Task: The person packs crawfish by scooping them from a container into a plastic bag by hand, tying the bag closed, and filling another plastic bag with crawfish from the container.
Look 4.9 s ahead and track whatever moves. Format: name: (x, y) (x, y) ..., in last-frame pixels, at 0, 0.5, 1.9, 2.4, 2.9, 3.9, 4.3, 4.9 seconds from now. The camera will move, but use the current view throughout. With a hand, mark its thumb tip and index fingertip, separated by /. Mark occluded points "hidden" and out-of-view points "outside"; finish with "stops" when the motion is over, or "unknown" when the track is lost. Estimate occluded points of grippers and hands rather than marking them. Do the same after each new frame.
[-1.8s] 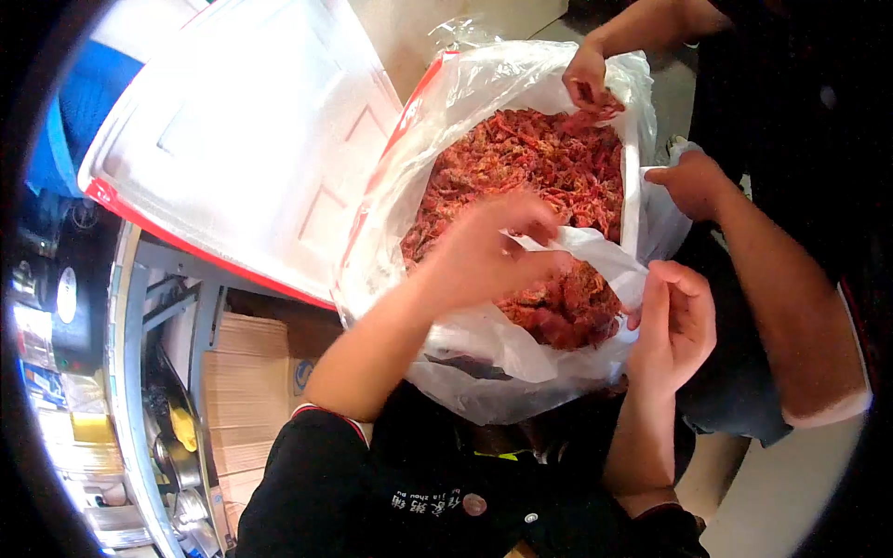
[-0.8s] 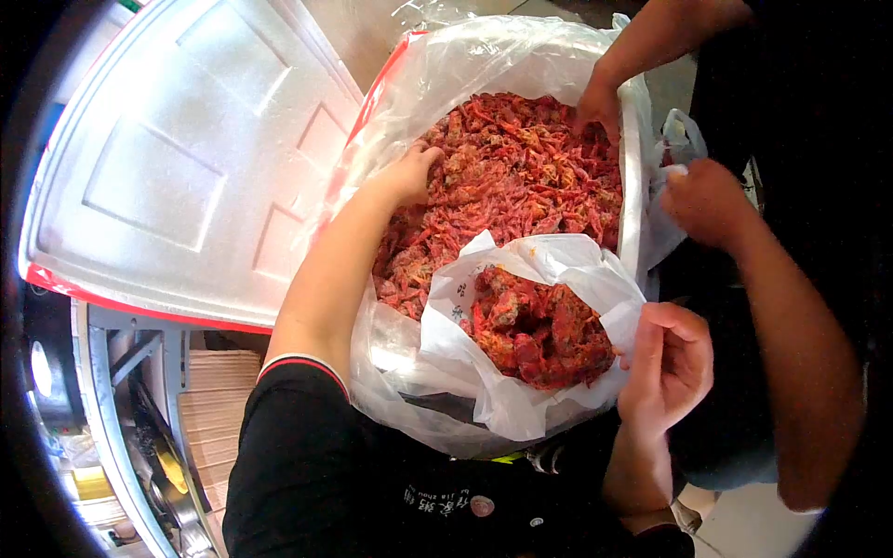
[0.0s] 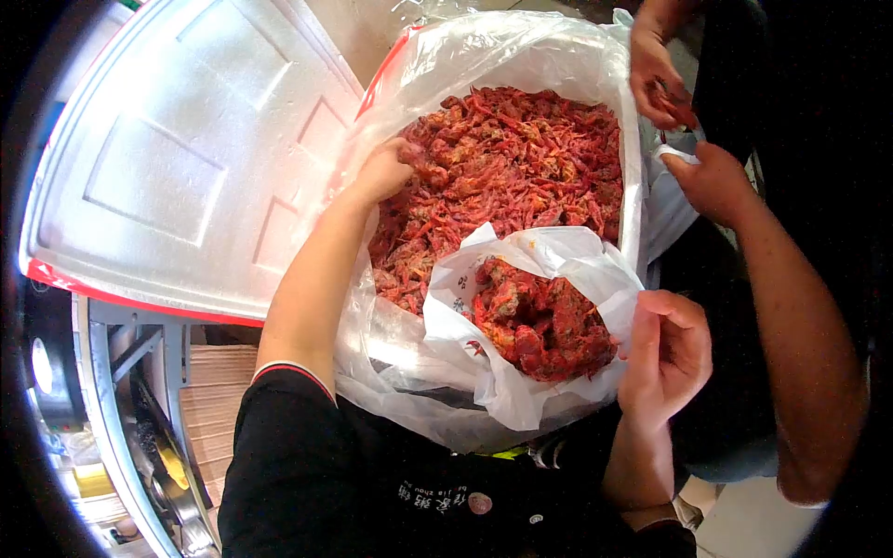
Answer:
small white plastic bag: (534, 321) (533, 329) (519, 339) (515, 352) (522, 353) (518, 356) (516, 343) (527, 353)
left hand: (408, 168)/(413, 151) (436, 178)/(436, 159) (407, 251)/(409, 232) (393, 272)/(395, 257) (384, 278)/(371, 262) (401, 286)/(396, 264) (412, 261)/(409, 246) (416, 287)/(403, 259)
right hand: (645, 307)/(647, 298) (644, 312)/(647, 296) (668, 306)/(673, 289) (650, 316)/(654, 298) (654, 315)/(662, 297) (659, 312)/(664, 295) (649, 303)/(653, 287) (651, 309)/(654, 292)

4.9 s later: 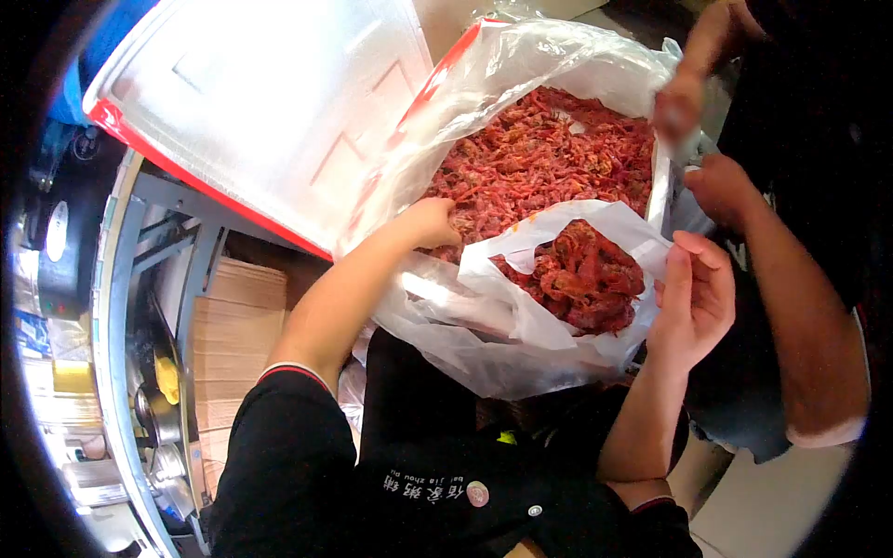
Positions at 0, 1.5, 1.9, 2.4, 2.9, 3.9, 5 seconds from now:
small white plastic bag: (572, 279) (567, 300) (578, 272) (576, 271) (574, 272) (587, 268) (585, 273)
handful of red crawfish: hidden hidden hidden hidden hidden (459, 206) (636, 283)
left hand: (457, 241)/(448, 216) (460, 413)/(487, 392) (471, 268)/(466, 226) (447, 213)/(436, 205) (443, 267)/(462, 249) (451, 210)/(452, 192) (624, 306)/(634, 253)
right hand: (676, 251)/(679, 236) (744, 353)/(757, 318) (748, 339)/(755, 297) (731, 319)/(739, 288) (730, 318)/(730, 291) (723, 322)/(723, 292) (723, 312)/(727, 295)

